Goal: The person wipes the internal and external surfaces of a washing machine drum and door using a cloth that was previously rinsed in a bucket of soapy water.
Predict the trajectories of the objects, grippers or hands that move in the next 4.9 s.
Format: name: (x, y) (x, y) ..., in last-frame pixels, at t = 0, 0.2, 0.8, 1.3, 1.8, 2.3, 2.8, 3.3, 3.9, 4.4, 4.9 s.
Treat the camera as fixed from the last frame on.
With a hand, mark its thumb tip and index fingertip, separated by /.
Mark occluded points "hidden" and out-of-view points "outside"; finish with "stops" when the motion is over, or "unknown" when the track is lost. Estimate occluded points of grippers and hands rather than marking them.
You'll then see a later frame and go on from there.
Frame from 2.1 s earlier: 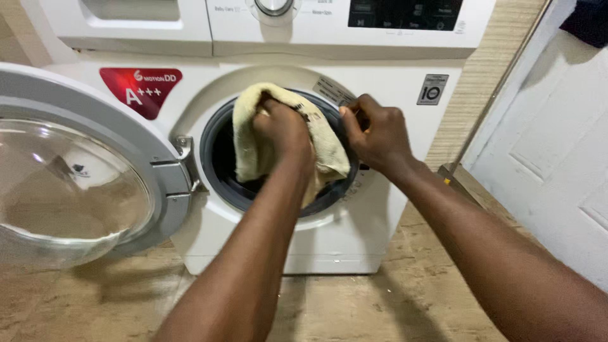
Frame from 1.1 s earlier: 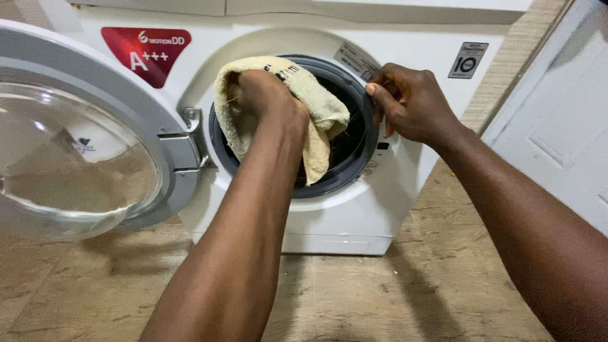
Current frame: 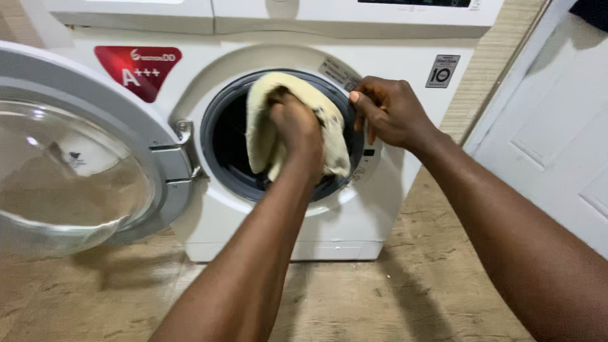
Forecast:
pale yellow cloth: (296, 122) (329, 143) (310, 178) (278, 220) (309, 175) (256, 215) (255, 183) (217, 202) (254, 186) (287, 99) (276, 96)
left hand: (284, 92)/(300, 96) (342, 121)/(347, 127) (293, 147)/(314, 147) (257, 142)/(295, 147) (260, 152)/(264, 167) (258, 120)/(262, 137) (236, 155)/(240, 155) (220, 168)/(210, 179) (269, 170)/(276, 138) (198, 112)/(195, 119) (205, 130)/(206, 124)
right hand: (351, 94)/(352, 104) (354, 92)/(354, 104) (335, 109)/(342, 118) (298, 142)/(279, 159) (310, 154)/(318, 139) (263, 192)/(272, 188) (263, 141)/(252, 131) (250, 179)/(264, 179) (268, 131)/(263, 133) (262, 103)/(273, 61) (266, 105)/(232, 81)

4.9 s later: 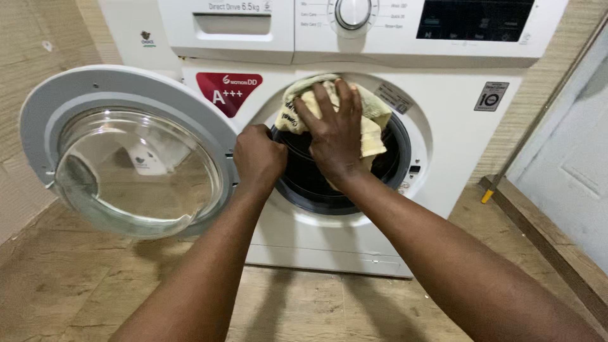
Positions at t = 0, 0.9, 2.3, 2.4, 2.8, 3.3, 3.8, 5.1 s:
pale yellow cloth: (334, 116) (339, 121) (302, 163) (306, 147) (327, 128) (371, 126) (360, 123) (385, 137)
left hand: (273, 144)/(272, 139) (274, 137)/(267, 133) (264, 132)/(253, 130) (264, 131)/(254, 124) (272, 129)/(268, 118) (287, 121)/(275, 113) (290, 123)/(281, 116) (284, 125)/(279, 124)
right hand: (325, 124)/(299, 104) (323, 108)/(296, 99) (280, 171)/(255, 159) (290, 150)/(266, 141) (322, 115)/(307, 91) (354, 116)/(364, 87) (342, 112)/(335, 88) (369, 112)/(363, 97)

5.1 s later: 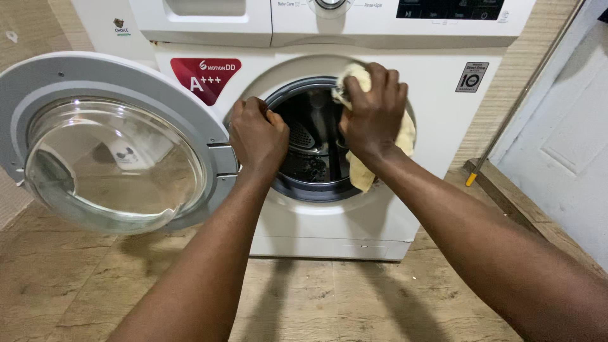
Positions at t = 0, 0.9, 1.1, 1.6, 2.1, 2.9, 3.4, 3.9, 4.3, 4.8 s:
pale yellow cloth: (372, 123) (383, 170) (395, 194) (360, 197) (325, 172) (306, 160) (294, 100) (276, 162) (285, 131) (280, 187)
left hand: (269, 114)/(264, 112) (329, 134)/(326, 136) (339, 157)/(336, 161) (355, 174)/(348, 178) (303, 133)/(314, 139) (282, 133)/(282, 130) (227, 110)/(232, 103) (237, 123)/(235, 115) (239, 118)/(240, 116) (231, 110)/(236, 105)
right hand: (355, 98)/(349, 83) (376, 133)/(389, 108) (381, 162)/(398, 150) (355, 134)/(356, 137) (366, 122)/(341, 117) (307, 156)/(302, 141) (300, 84)/(295, 87) (263, 149)/(261, 143) (269, 125)/(270, 122) (275, 189)/(271, 183)

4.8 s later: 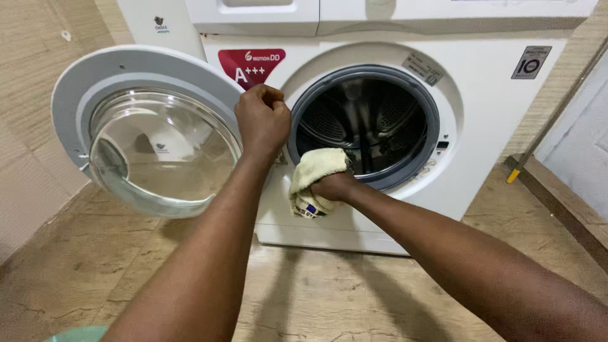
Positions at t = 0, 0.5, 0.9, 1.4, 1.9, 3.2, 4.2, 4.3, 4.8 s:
pale yellow cloth: (315, 179) (312, 154) (324, 187) (325, 180) (322, 134) (344, 183) (312, 141) (323, 138) (341, 158)
left hand: (275, 100)/(280, 95) (271, 102)/(278, 97) (283, 106)/(287, 100) (279, 95)/(280, 92) (279, 97)/(280, 95) (291, 115)/(291, 109) (295, 106)/(289, 94) (305, 104)/(288, 93) (326, 131)/(322, 111)
right hand: (310, 181)/(306, 175) (302, 144)/(299, 137) (319, 191)/(315, 185) (308, 185)/(303, 174) (329, 107)/(321, 107) (331, 208)/(339, 199) (332, 95)/(320, 93) (346, 89)/(333, 86) (360, 115)/(355, 115)

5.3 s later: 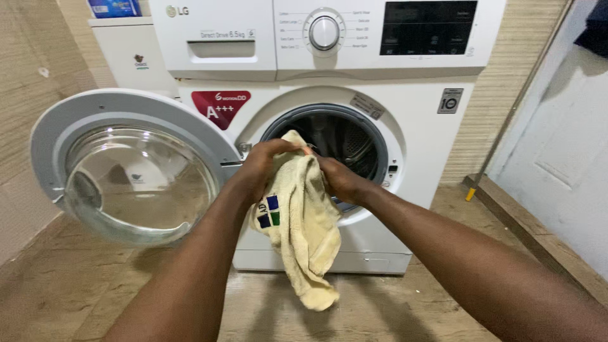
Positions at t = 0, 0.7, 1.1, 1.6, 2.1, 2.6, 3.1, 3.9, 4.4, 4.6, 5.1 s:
pale yellow cloth: (299, 217) (283, 200) (279, 178) (309, 193) (336, 202) (399, 141) (348, 118) (383, 145) (385, 145) (380, 177) (370, 192)
left hand: (292, 150)/(301, 153) (286, 125)/(295, 138) (264, 114)/(279, 123) (283, 152)/(286, 159) (329, 154)/(316, 138) (327, 137)/(330, 141) (270, 95)/(269, 102) (319, 116)/(314, 117) (336, 170)/(327, 172) (336, 175)/(329, 179) (328, 190)/(319, 195)
right hand: (309, 157)/(295, 166) (312, 136)/(312, 146) (304, 147)/(275, 162) (309, 137)/(304, 146) (344, 191)/(349, 194) (379, 151)/(396, 130) (330, 142)/(324, 117) (363, 170)/(386, 139) (368, 171)/(381, 140) (364, 193)/(384, 170) (361, 194)/(388, 190)

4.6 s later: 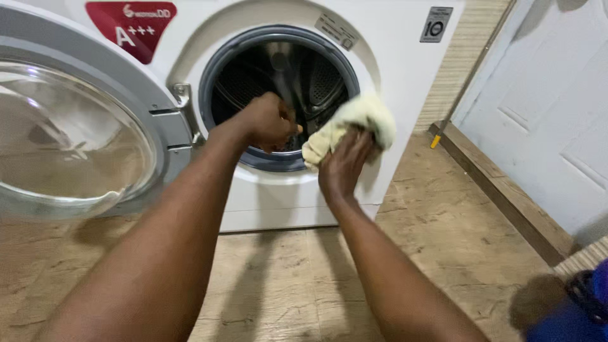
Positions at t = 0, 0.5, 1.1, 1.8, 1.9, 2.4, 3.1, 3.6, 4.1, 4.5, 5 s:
pale yellow cloth: (351, 130) (340, 147) (324, 157) (283, 178) (285, 177) (361, 139) (321, 201) (240, 186) (296, 193) (269, 194) (244, 194)
left hand: (300, 129)/(291, 134) (291, 147)/(280, 153) (267, 139)/(262, 148) (263, 145)/(264, 151) (256, 146)/(262, 149) (272, 137)/(273, 145) (243, 143)/(239, 161) (205, 164)/(201, 175) (206, 172)/(198, 183) (203, 172)/(192, 185) (153, 185)/(155, 200)
right hand: (333, 149)/(356, 122) (329, 150)/(360, 144) (333, 151)/(369, 148) (288, 175)/(319, 179) (285, 174)/(312, 178) (342, 148)/(374, 132) (304, 221)/(310, 192) (229, 199)/(227, 167) (286, 214)/(283, 181) (252, 199)/(260, 178) (237, 204)/(236, 181)

